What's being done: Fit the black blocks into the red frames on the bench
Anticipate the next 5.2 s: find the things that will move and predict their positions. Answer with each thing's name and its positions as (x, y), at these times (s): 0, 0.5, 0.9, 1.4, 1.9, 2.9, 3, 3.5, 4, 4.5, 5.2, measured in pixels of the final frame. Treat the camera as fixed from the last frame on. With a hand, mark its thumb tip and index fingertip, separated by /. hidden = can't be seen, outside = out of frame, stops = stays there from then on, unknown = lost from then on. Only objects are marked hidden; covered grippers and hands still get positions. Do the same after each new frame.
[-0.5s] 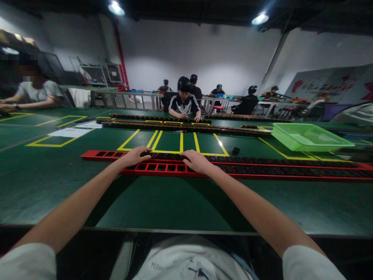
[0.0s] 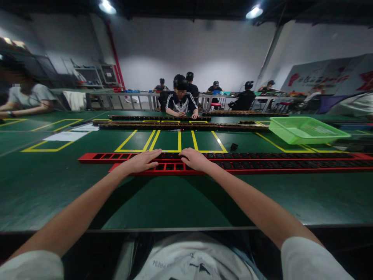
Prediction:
left hand: (159, 163)/(163, 152) (158, 161)/(163, 152) (165, 161)/(167, 151) (169, 162)/(172, 152) (170, 162)/(173, 153) (168, 161)/(171, 153) (169, 161)/(172, 153) (168, 161)/(171, 153) (169, 161)/(171, 153) (161, 157)/(165, 152) (158, 159)/(160, 153)
right hand: (181, 158)/(178, 156) (181, 158)/(178, 156) (181, 158)/(178, 156) (182, 158)/(178, 156) (182, 158)/(179, 157) (173, 161)/(170, 156) stops

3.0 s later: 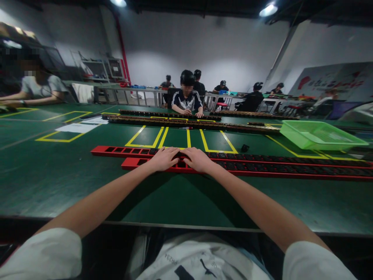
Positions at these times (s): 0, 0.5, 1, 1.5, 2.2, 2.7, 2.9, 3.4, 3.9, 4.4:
long red frame with black blocks: (219, 157) (219, 157) (219, 157) (219, 157) (219, 157) (219, 157) (219, 157) (218, 157) (229, 158) (229, 158)
left hand: (179, 159)/(181, 151) (178, 159)/(181, 151) (179, 159)/(180, 151) (171, 155)/(174, 150) (168, 156)/(169, 150) (162, 154)/(165, 151) (162, 154)/(165, 150) (153, 158)/(154, 151) (164, 157)/(164, 152) (164, 156)/(164, 152)
right hand: (183, 159)/(179, 153) (183, 159)/(179, 153) (183, 159)/(180, 154) (183, 159)/(179, 153) (182, 158)/(180, 155) (175, 158)/(172, 150) (174, 158)/(171, 153) (174, 158)/(172, 153) (176, 158)/(176, 155) (176, 158)/(175, 155)

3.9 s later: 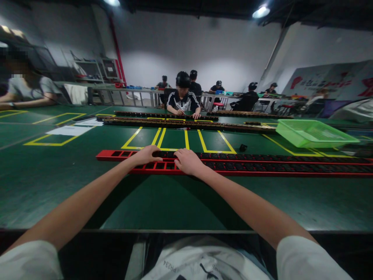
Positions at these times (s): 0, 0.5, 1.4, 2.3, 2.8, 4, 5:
right hand: (175, 160)/(175, 156) (174, 159)/(173, 157) (174, 159)/(173, 157) (168, 175)/(161, 163) (167, 175)/(161, 162) (168, 174)/(165, 158) (168, 175)/(169, 163)

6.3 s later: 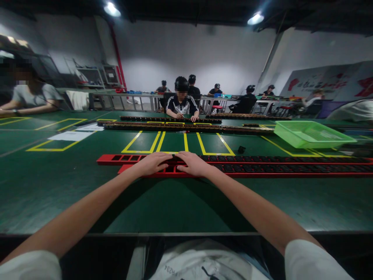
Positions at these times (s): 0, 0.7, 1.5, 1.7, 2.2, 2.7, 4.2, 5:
left hand: (168, 166)/(175, 158) (170, 159)/(177, 159) (178, 160)/(184, 156) (182, 163)/(187, 157) (184, 166)/(191, 158) (183, 165)/(188, 159) (170, 158)/(177, 158) (165, 156)/(172, 157)
right hand: (177, 167)/(174, 154) (201, 161)/(198, 154) (207, 161)/(204, 158) stops

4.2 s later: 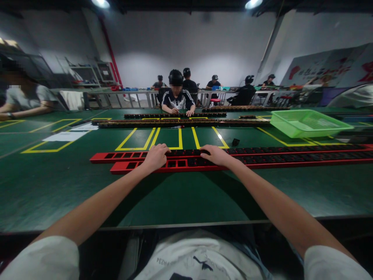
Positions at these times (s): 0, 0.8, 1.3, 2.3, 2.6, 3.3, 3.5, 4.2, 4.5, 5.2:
left hand: (163, 154)/(171, 154) (158, 152)/(166, 152) (153, 152)/(162, 151) (154, 150)/(162, 152) (157, 155)/(169, 154) (161, 157)/(177, 153) (162, 157)/(177, 153) (161, 155)/(173, 150) (162, 154)/(173, 150) (165, 155)/(173, 154)

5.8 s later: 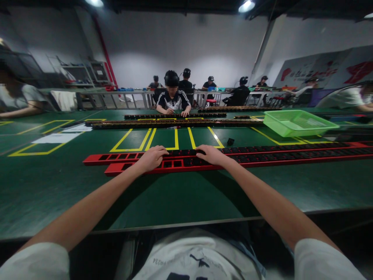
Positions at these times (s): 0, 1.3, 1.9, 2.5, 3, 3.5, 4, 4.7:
long red frame with black blocks: (217, 153) (217, 153) (217, 153) (207, 152) (202, 153) stops
left hand: (162, 155)/(169, 155) (160, 154)/(167, 155) (167, 155)/(169, 153) (156, 156)/(158, 151) (162, 153)/(167, 153) (162, 154)/(166, 154) (171, 161)/(175, 155) (171, 162)/(177, 157)
right hand: (196, 154)/(194, 152) (196, 154)/(194, 152) (196, 154)/(194, 151) (201, 149)/(199, 146) (203, 151)/(202, 149) stops

